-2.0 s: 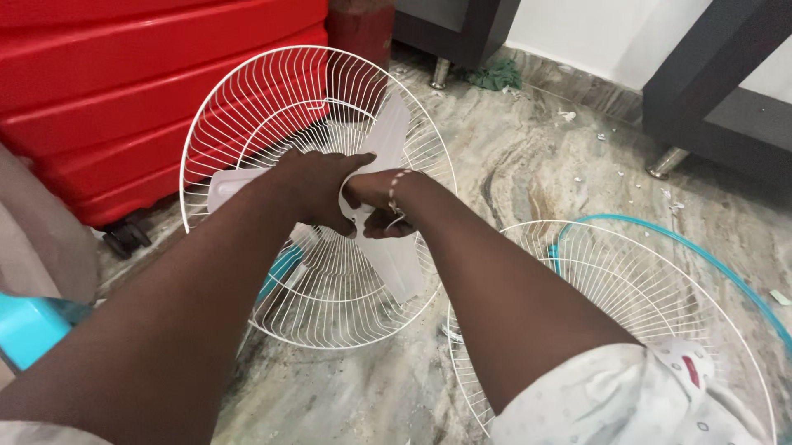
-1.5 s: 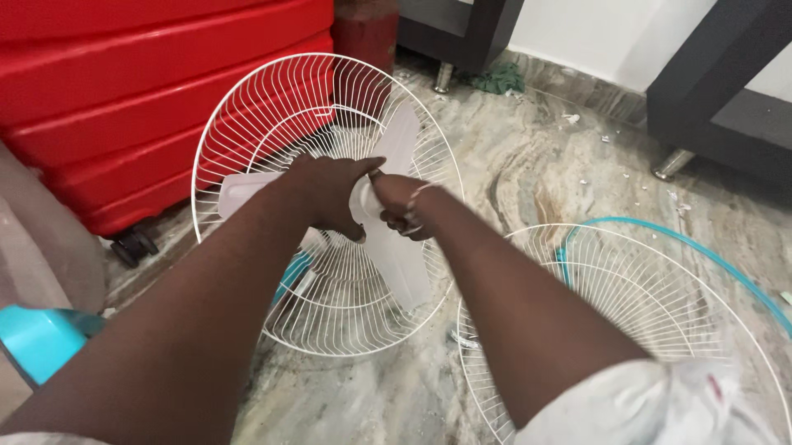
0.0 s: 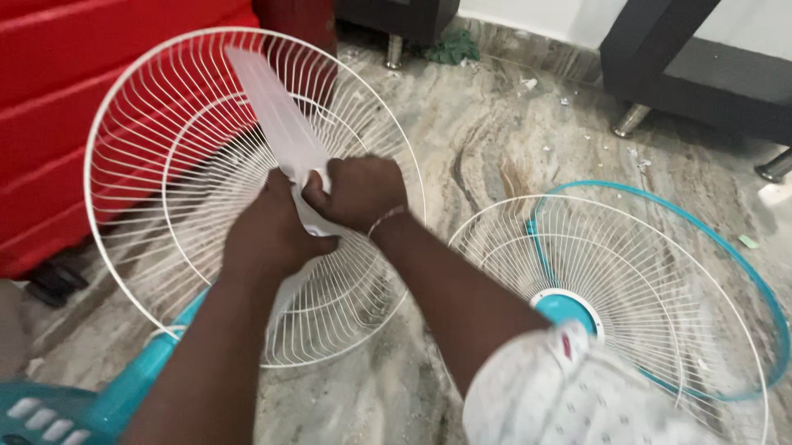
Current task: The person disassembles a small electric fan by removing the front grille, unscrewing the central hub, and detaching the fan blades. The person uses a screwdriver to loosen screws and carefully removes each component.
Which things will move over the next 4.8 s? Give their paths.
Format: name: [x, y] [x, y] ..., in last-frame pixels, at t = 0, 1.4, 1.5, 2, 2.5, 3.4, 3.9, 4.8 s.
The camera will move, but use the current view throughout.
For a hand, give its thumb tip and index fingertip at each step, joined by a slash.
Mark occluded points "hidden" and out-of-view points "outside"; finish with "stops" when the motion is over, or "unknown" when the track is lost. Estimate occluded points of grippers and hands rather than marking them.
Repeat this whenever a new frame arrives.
translucent three-blade fan propeller: [307, 198] [308, 202] [306, 205] [317, 202] [317, 207] [318, 216] [322, 205] [321, 212]
white plastic hub cap: [317, 192] [317, 194] [316, 199] [331, 195] [326, 193] [329, 205] stops
teal fan body with white rear grille: [257, 200] [259, 210] [256, 214] [267, 208] [268, 212] [273, 222] [272, 211] [272, 219]
left hand: [341, 249]/[290, 179] [325, 235]/[324, 220] [320, 239]/[320, 224] [324, 242]/[324, 222] [332, 236]/[330, 224] [330, 244]/[320, 220] [323, 237]/[325, 220] [329, 238]/[323, 213]
right hand: [308, 174]/[339, 188] [317, 189]/[343, 196] [320, 192]/[346, 198] [326, 179]/[349, 206] [331, 178]/[347, 195] [331, 190]/[348, 209] [338, 176]/[353, 212] [335, 184]/[353, 217]

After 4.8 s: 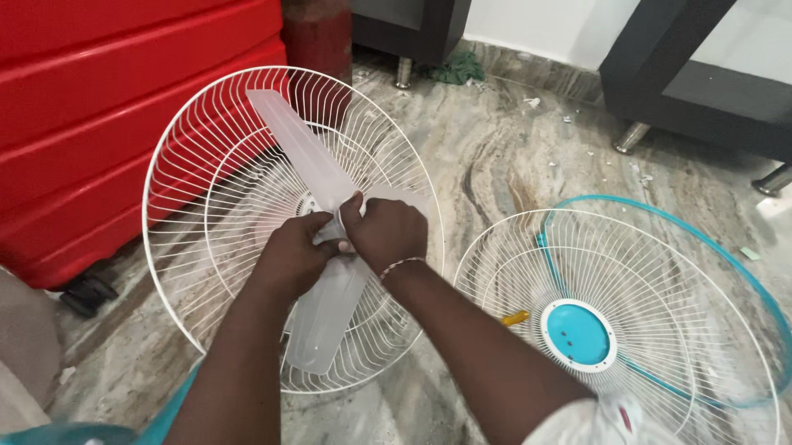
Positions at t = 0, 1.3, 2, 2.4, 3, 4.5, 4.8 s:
translucent three-blade fan propeller: [338, 222] [334, 218] [338, 219] [330, 210] [332, 210] [327, 206] [325, 208]
white plastic hub cap: [350, 213] [345, 212] [348, 212] [341, 202] [343, 202] [335, 204] [332, 205]
teal fan body with white rear grille: [293, 229] [289, 225] [293, 225] [284, 218] [288, 214] [282, 216] [280, 218]
left hand: [346, 247]/[339, 223] [340, 246]/[340, 225] [345, 245]/[334, 220] [338, 240]/[335, 222] [340, 233]/[337, 220] [312, 189]/[320, 205] [312, 188]/[324, 206]
right hand: [352, 196]/[368, 227] [355, 187]/[369, 224] [353, 195]/[366, 215] [332, 203]/[363, 204] [345, 182]/[365, 214] [335, 195]/[361, 199] [332, 211]/[338, 189]

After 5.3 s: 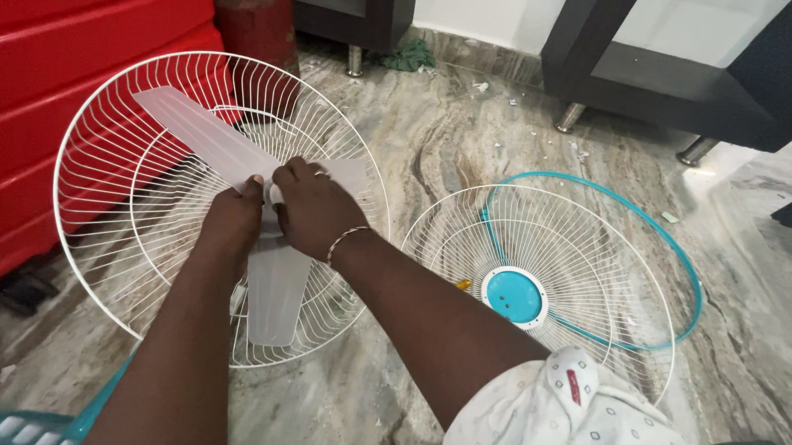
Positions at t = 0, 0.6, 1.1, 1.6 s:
left hand: [257, 178]/[270, 197] [254, 179]/[265, 195] [253, 181]/[262, 198] [285, 189]/[277, 154]
right hand: [280, 209]/[283, 179] [279, 205]/[302, 194] [282, 196]/[304, 188] [283, 203]/[299, 182]

